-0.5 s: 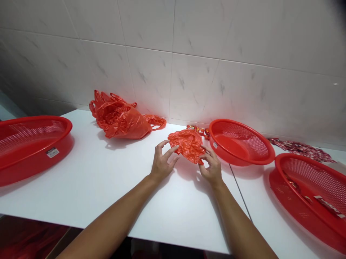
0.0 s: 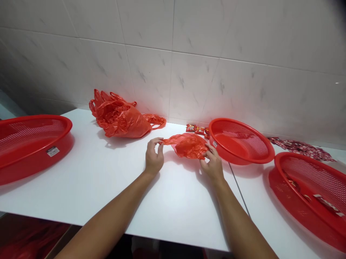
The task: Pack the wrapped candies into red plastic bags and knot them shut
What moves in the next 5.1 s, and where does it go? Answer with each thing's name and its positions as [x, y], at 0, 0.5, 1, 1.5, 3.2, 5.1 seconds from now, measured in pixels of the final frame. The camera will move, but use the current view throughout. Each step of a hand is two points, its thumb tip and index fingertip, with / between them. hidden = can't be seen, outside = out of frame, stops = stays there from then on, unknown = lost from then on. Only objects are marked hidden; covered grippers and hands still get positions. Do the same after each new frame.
red plastic bag: [189, 145] [180, 148] [187, 156] [188, 154] [174, 158] [184, 164]
left hand: [161, 144]/[162, 143] [153, 138]/[149, 142] [171, 149]/[168, 150] [160, 141]/[155, 144] [173, 157]/[167, 157] [176, 178]/[174, 158]
right hand: [203, 159]/[202, 158] [211, 157]/[209, 152] [197, 155]/[208, 141] [212, 155]/[209, 156] [205, 161]/[210, 152] outside

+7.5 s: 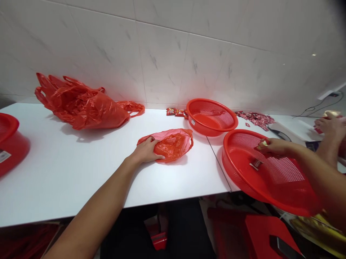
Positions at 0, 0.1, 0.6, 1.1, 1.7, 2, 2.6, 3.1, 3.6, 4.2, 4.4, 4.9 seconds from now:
red plastic bag: [170, 145] [171, 145] [171, 144] [171, 146] [166, 149] [167, 149] [165, 150] [170, 148] [160, 140] [144, 132] [153, 136] [161, 136]
handful of wrapped candies: [262, 147] [259, 150] [246, 160] [239, 158] [171, 144] [166, 143] [160, 143] [166, 145] [160, 144] hidden hidden hidden
left hand: [165, 158]/[160, 143] [164, 158]/[160, 142] [164, 158]/[160, 142] [165, 159]/[160, 142] [164, 161]/[162, 146] [162, 161]/[162, 143] [152, 141]/[152, 132] [147, 144]/[144, 138] [133, 129]/[132, 124] [145, 94]/[145, 94] [148, 98]/[148, 97] [159, 109]/[163, 106]

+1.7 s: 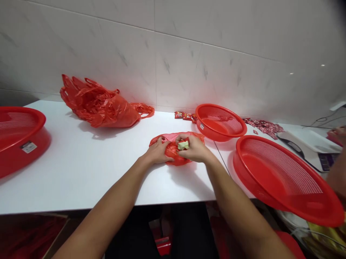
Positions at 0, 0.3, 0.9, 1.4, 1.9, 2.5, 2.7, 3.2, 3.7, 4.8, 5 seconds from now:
red plastic bag: [175, 150] [176, 150] [175, 150] [179, 149] [174, 140] [164, 130] [171, 135] [177, 136] [177, 131] [172, 133] [171, 133]
handful of wrapped candies: [183, 145] [176, 144] [171, 144] [176, 146] [173, 143] hidden hidden hidden hidden hidden hidden
left hand: [173, 162]/[171, 146] [171, 161]/[171, 144] [163, 141]/[163, 132] [157, 143]/[155, 138] [149, 128]/[147, 123] [168, 96]/[168, 95] [169, 100]/[169, 99] [177, 110]/[179, 108] [174, 112]/[170, 110] [170, 114]/[172, 118] [151, 119]/[150, 122]
right hand: [182, 154]/[179, 146] [176, 145]/[173, 139] [175, 139]/[174, 135] [198, 144]/[204, 146] [191, 118]/[194, 123] [180, 106]/[182, 101] [173, 112]/[174, 105] [170, 107]/[179, 122] [179, 99]/[172, 111] [174, 109]/[169, 111] [181, 115]/[183, 127]

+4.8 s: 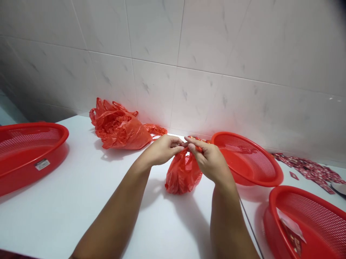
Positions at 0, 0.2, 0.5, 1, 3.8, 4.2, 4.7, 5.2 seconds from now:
red plastic bag: [183, 173] [182, 168] [182, 157] [192, 175] hidden hidden hidden hidden
bundle of red plastic bags: [121, 129] [121, 129] [121, 129] [121, 129] [130, 144] [135, 166] [128, 168] [140, 161]
left hand: [184, 148]/[185, 152] [163, 147]/[160, 151] [169, 138]/[167, 144] [197, 178]/[190, 127] [145, 136]/[141, 136] [151, 162]/[145, 166] [148, 185]/[145, 162] [158, 170]/[152, 155]
right hand: [189, 145]/[183, 144] [196, 147]/[198, 162] [197, 144]/[197, 160] [199, 144]/[200, 163] [217, 196]/[204, 179] [196, 190]/[186, 178] [168, 172]/[161, 176] [175, 170]/[170, 156]

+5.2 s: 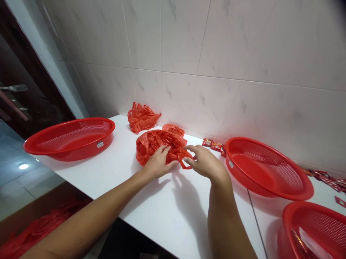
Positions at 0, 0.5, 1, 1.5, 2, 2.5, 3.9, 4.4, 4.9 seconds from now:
red plastic bag: hidden hidden [131, 157] [87, 185] [120, 207] [156, 184] [167, 177] [162, 184] [176, 170]
bundle of red plastic bags: [161, 148] [156, 150] [168, 149] [149, 125] stops
left hand: [174, 159]/[170, 147] [160, 145]/[159, 146] [98, 98]/[101, 104] outside/[5, 139] [67, 185]/[86, 184] [138, 180]/[141, 172] [165, 197]/[160, 194] [168, 210]/[177, 211] unknown
right hand: [186, 158]/[183, 147] [168, 168]/[171, 144] [172, 157]/[172, 154] [166, 160]/[175, 147] [145, 175]/[147, 164] [197, 166]/[197, 167] [208, 170]/[207, 174] [193, 179]/[193, 170] [202, 165]/[203, 165]

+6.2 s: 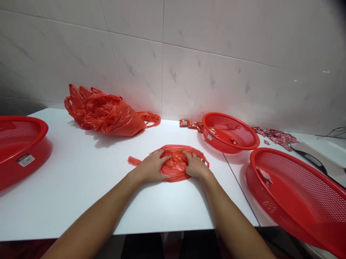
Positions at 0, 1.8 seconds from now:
red plastic colander basket: [298, 194] [261, 119]
right hand: [188, 170]/[184, 151] [257, 156]/[240, 149]

